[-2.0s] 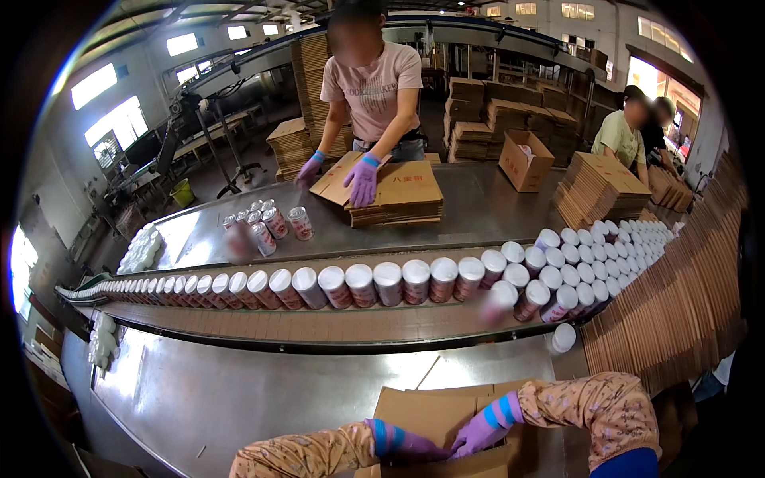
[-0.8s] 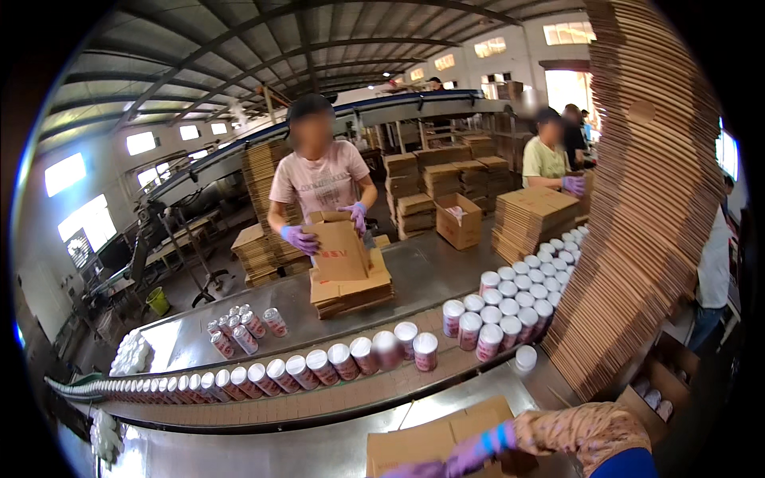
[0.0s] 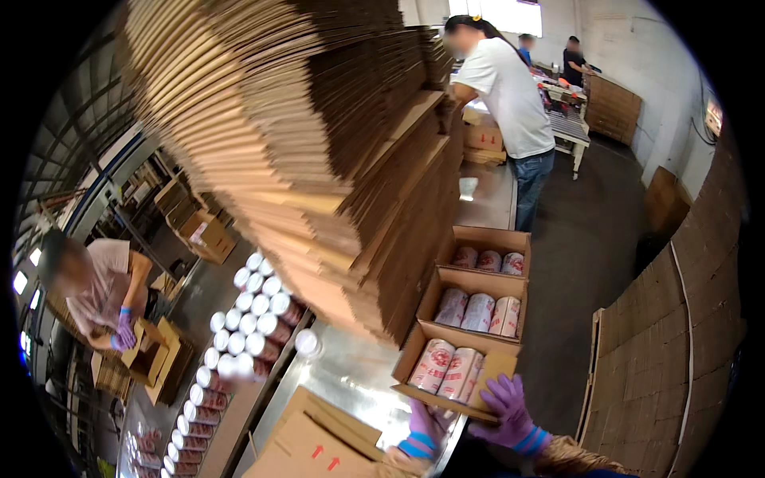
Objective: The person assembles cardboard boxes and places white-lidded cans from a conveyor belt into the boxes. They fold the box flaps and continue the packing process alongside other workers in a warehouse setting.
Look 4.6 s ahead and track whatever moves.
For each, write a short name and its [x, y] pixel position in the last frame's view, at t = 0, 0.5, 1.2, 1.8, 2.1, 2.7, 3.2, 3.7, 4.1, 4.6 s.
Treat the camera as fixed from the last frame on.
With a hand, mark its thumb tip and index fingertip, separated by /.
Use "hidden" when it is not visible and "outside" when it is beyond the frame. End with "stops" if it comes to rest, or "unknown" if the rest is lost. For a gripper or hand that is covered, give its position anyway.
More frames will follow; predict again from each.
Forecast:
brown cardboard box with red print: [459, 370] [501, 262] [501, 235] stops
brown cardboard box with red print: [305, 452] [305, 452] outside outside outside outside outside outside stops
bunch of white-lidded cans: hidden hidden hidden hidden hidden hidden hidden [202, 423] outside hidden
left hand: [418, 399]/[431, 386] [385, 388]/[365, 362] outside outside outside outside outside [212, 439]/[185, 421] outside [258, 458]/[241, 446]
right hand: [475, 424]/[482, 397] [524, 281]/[536, 244] [366, 476]/[368, 428] outside/[288, 430] [282, 475]/[266, 436] outside/[338, 463] [310, 477]/[288, 468] [217, 431]/[196, 410] outside/[290, 474] [257, 437]/[233, 416]

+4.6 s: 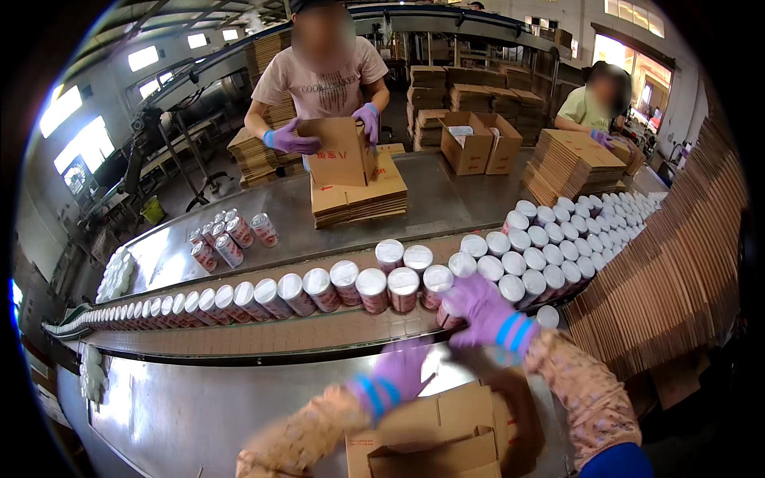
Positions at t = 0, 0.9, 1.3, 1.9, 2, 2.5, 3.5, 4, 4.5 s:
brown cardboard box with red print: [433, 456] [441, 435] outside [668, 399] [661, 401] [661, 401] [661, 401] [661, 401] hidden
brown cardboard box with red print: [421, 417] [421, 417] [421, 417] [421, 417] [421, 417] outside outside outside [408, 467]
left hand: [439, 371]/[430, 345] [437, 436]/[436, 412] [347, 430]/[366, 426] [628, 435]/[621, 432] [598, 461]/[597, 447] outside/[357, 444] outside/[375, 471] outside/[370, 447] [411, 473]/[418, 451]
right hand: [457, 350]/[452, 310] [433, 442]/[426, 431] outside/[436, 470] [672, 432]/[684, 419] [681, 425]/[696, 413] outside/[476, 445] [442, 464]/[464, 407] outside [475, 344]/[476, 295]

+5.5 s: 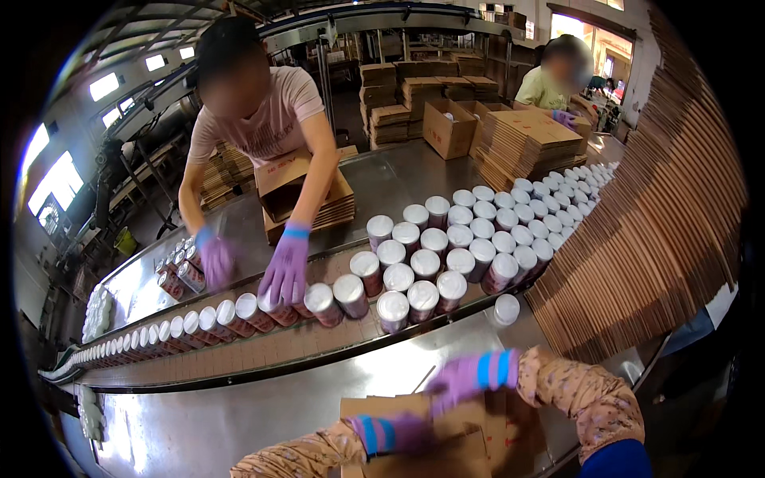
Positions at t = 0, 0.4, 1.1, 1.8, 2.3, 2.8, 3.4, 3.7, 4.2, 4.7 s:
brown cardboard box with red print: [427, 459] [424, 442] outside [582, 446] [642, 403] stops
brown cardboard box with red print: [388, 409] [388, 409] [388, 409] [388, 409] [397, 464] outside [433, 467] [433, 471] [426, 477] [413, 471]
bunch of white-lidded cans: [422, 301] [427, 319] hidden hidden hidden hidden hidden hidden hidden hidden
left hand: [429, 419]/[428, 396] [410, 362]/[416, 330] [404, 466]/[405, 444] [504, 437]/[513, 437] [416, 425]/[412, 382] outside/[378, 475] outside outside/[390, 476] outside/[423, 473] [387, 347]/[389, 315]
right hand: [436, 402]/[430, 377] [441, 340]/[426, 305] outside/[416, 463] [609, 475]/[619, 449] [646, 428]/[663, 413] [442, 461]/[473, 430] [468, 466]/[489, 412] outside/[452, 470] outside [413, 337]/[398, 304]

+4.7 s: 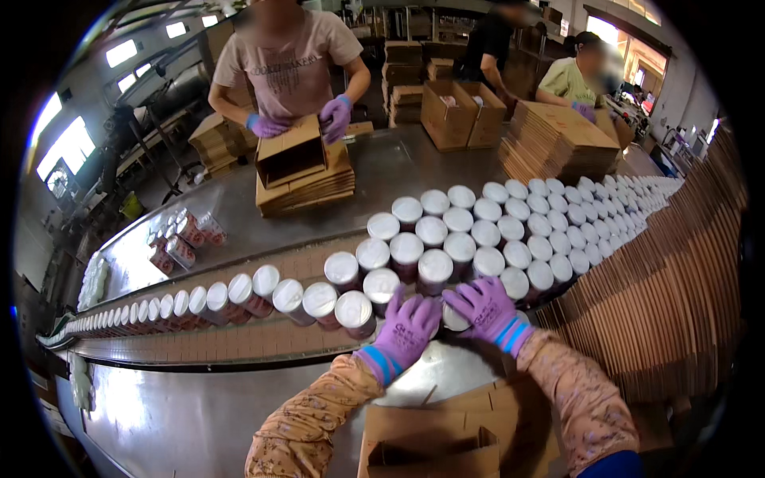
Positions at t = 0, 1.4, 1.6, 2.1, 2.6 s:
brown cardboard box with red print: [433, 455] [433, 455] [433, 455] outside outside
white-lidded can: hidden hidden hidden [440, 435] [458, 477]
left hand: [427, 338]/[434, 304] [425, 434]/[421, 415] [427, 462]/[432, 448] outside outside
right hand: [454, 329]/[443, 293] [433, 444]/[423, 416] [422, 472]/[430, 448] [450, 449]/[428, 427] outside/[434, 461]

